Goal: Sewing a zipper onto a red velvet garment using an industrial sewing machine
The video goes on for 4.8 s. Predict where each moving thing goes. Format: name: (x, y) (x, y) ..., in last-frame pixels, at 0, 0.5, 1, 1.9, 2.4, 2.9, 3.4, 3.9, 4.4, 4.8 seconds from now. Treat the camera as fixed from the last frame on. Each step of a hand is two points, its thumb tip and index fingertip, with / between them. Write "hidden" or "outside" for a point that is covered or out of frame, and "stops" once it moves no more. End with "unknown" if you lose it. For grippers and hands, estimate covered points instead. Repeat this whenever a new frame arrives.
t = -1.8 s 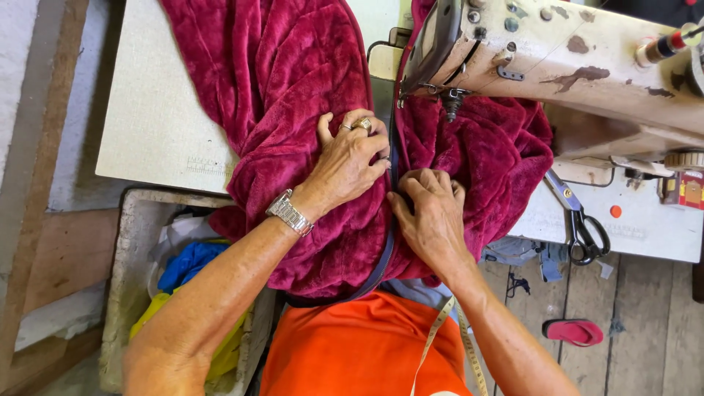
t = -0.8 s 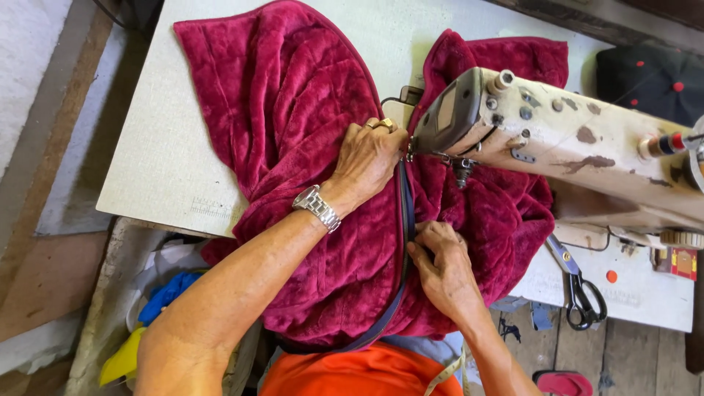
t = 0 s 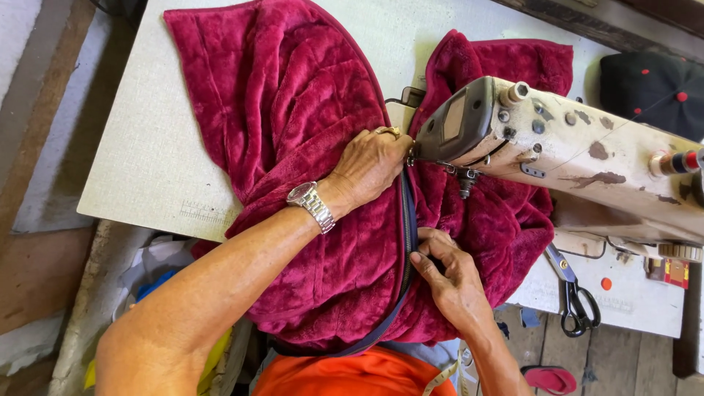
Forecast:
red velvet garment: (372, 211) (371, 208) (376, 198) (375, 196) (368, 202) (375, 217) (369, 215) (369, 239) (371, 236) (363, 301)
navy blue zipper: (408, 270) (408, 269) (409, 261) (409, 258) (400, 286) (400, 286) (400, 286) (400, 286) (377, 291) (377, 374)
left hand: (394, 155)/(402, 153) (384, 126)/(398, 134) (387, 104)/(404, 109) (373, 109)/(408, 97) (284, 240)/(242, 202) (341, 171)/(336, 133) (282, 158)/(273, 137) (264, 219)/(225, 186) (300, 362)/(286, 357) (296, 374)/(300, 354)
right hand: (411, 252)/(417, 268) (410, 255)/(417, 271) (411, 252)/(419, 269) (409, 253)/(416, 265) (442, 334)/(428, 336) (397, 341)/(408, 313) (463, 360)/(471, 381) (465, 347)/(470, 332) (500, 390)/(496, 390) outside/(319, 386)

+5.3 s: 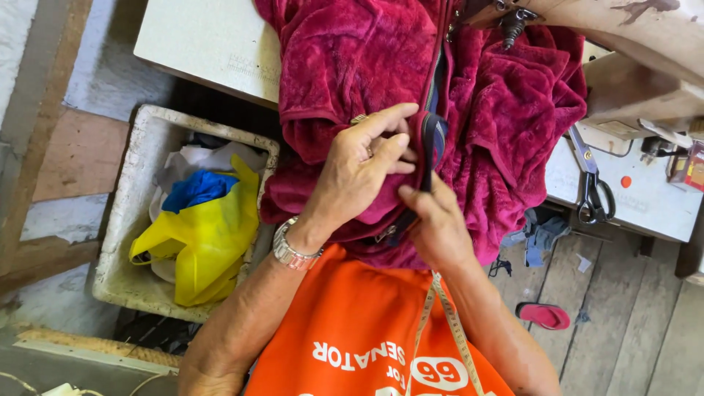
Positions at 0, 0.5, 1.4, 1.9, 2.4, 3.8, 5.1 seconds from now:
red velvet garment: (407, 99) (406, 111) (399, 116) (400, 117) (399, 118) (399, 90) (407, 81)
navy blue zipper: (433, 137) (433, 133) (420, 143) (415, 155) (413, 161) (410, 129) (406, 124)
left hand: (405, 141)/(415, 109) (390, 216)/(360, 184) (373, 201)/(357, 233) (383, 245)/(354, 249) (339, 283)/(312, 281) (333, 250)/(330, 249) (436, 61)/(446, 49)
right hand: (395, 183)/(393, 162) (421, 153)/(410, 156) (370, 236)/(382, 214) (391, 233)/(387, 229) (416, 169)/(423, 180) (435, 78)/(445, 86) (441, 61)/(449, 46)

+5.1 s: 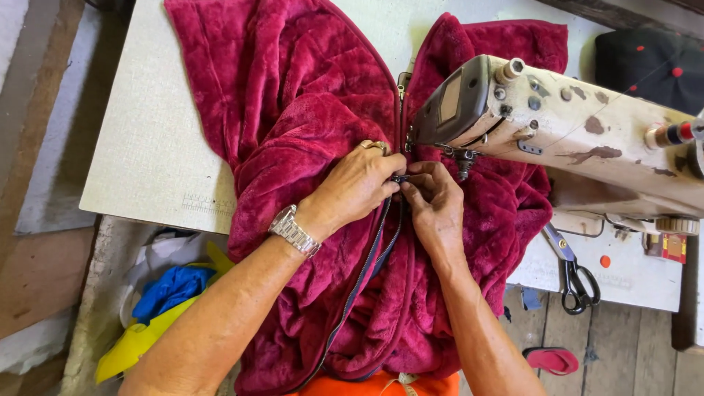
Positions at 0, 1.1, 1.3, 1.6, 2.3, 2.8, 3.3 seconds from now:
navy blue zipper: (372, 253) (374, 249) (373, 243) (376, 244) stops
left hand: (396, 187)/(404, 175) (398, 164)/(397, 169) (404, 153)/(402, 154) (403, 138)/(405, 132) (399, 142)/(400, 139) stops
right hand: (402, 183)/(407, 168) (403, 186)/(403, 179) stops

